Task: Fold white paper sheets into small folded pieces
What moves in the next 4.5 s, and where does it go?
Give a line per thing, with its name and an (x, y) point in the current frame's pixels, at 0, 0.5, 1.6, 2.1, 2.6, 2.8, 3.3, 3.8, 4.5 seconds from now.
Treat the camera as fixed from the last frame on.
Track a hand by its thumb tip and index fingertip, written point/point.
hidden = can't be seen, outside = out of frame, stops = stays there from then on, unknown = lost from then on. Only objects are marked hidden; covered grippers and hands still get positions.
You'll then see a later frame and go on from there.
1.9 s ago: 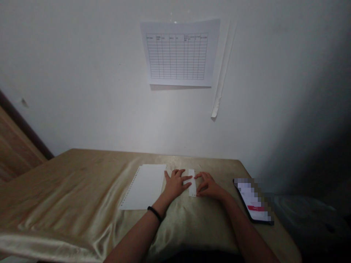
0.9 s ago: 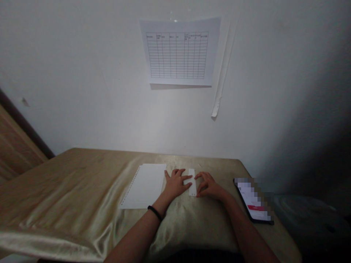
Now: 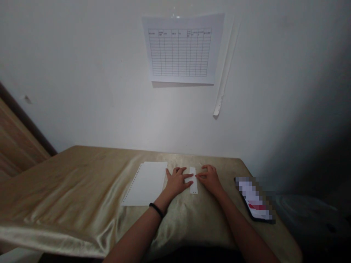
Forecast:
right hand: (198, 176)/(197, 175) (199, 172)/(196, 168) (198, 172)/(196, 168) (199, 173)/(197, 172) (197, 176)/(197, 176) (197, 179)/(197, 179) (198, 177)/(197, 177) (198, 183)/(199, 182) (198, 189)/(199, 186)

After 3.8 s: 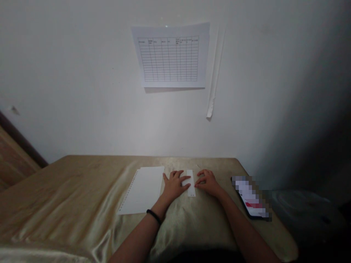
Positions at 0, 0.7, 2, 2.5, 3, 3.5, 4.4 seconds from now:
right hand: (196, 186)/(196, 185) (195, 191)/(196, 188) (195, 196)/(195, 194) (196, 198)/(195, 196) (196, 188)/(195, 187) (196, 177)/(193, 174) (196, 179)/(193, 175)

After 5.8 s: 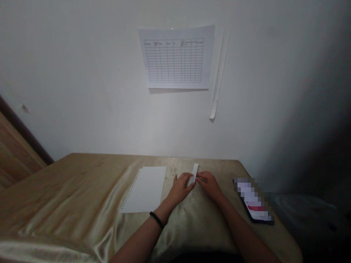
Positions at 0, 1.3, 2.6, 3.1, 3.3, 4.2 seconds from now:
left hand: (194, 184)/(194, 177) (194, 183)/(194, 176) (187, 180)/(190, 173) (188, 178)/(190, 175) (185, 177)/(189, 174) (188, 176)/(189, 177)
right hand: (197, 179)/(194, 175) (196, 180)/(194, 175) (203, 175)/(200, 171) stops

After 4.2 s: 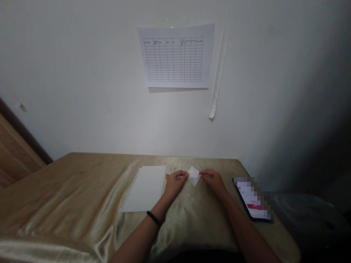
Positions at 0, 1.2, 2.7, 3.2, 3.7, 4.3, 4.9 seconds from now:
small folded white paper: (194, 176) (194, 179) (190, 187) (190, 187) (195, 181) stops
right hand: (202, 175)/(199, 174) (199, 176)/(199, 177) (194, 182)/(195, 183) (195, 181)/(195, 182) (200, 179)/(200, 178) (200, 181)/(198, 181) (201, 182)/(197, 182)

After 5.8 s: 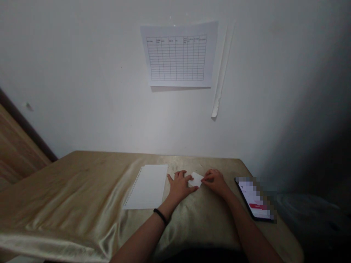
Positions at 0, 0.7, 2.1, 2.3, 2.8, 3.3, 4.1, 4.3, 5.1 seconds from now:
left hand: (197, 188)/(193, 179) (196, 186)/(190, 178) (196, 185)/(191, 178) (195, 185)/(191, 178) (196, 185)/(191, 177) (192, 182)/(191, 176) stops
right hand: (203, 181)/(202, 182) (201, 180)/(201, 181) (200, 177)/(203, 171) (203, 174)/(205, 170) (201, 176)/(200, 174) (204, 180)/(205, 181) (203, 175)/(204, 175) (202, 173)/(204, 173) (204, 177)/(201, 171)

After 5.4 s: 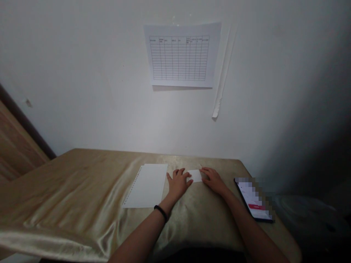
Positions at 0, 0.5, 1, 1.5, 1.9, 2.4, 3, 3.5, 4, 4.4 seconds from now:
right hand: (204, 179)/(200, 170) (203, 177)/(199, 169) (200, 169)/(199, 169) (200, 170)/(196, 167) (196, 177)/(196, 174) (195, 174)/(197, 174) (193, 173)/(197, 172) (197, 171)/(197, 171) stops

